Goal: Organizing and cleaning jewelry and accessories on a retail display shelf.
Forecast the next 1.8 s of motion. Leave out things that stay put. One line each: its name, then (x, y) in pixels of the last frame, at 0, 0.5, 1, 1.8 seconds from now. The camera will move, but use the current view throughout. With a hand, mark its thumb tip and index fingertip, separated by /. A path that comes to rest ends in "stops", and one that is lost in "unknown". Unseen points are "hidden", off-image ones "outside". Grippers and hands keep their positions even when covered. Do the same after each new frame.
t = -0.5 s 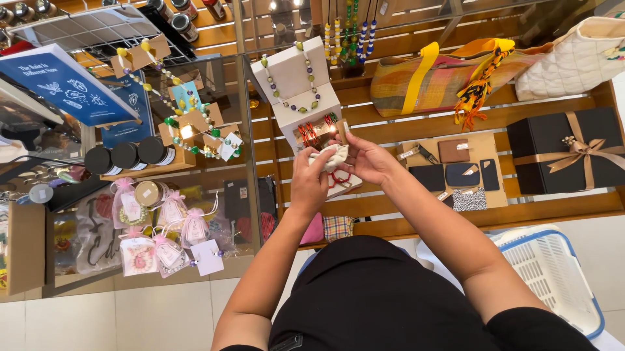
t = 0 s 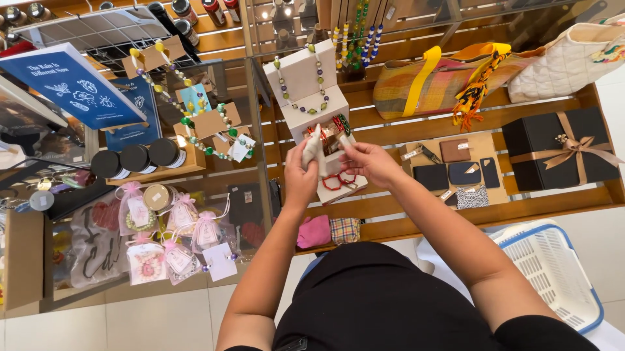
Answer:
cream-white bracelet with price tag: (313, 146) (301, 140) (300, 111) (309, 116)
left hand: (316, 162)/(312, 139) (294, 157)/(295, 126) (296, 120)/(303, 111) (305, 115)/(305, 107)
right hand: (347, 147)/(342, 147) (341, 134)/(338, 124) (324, 100)/(322, 95) (324, 94)/(317, 95)

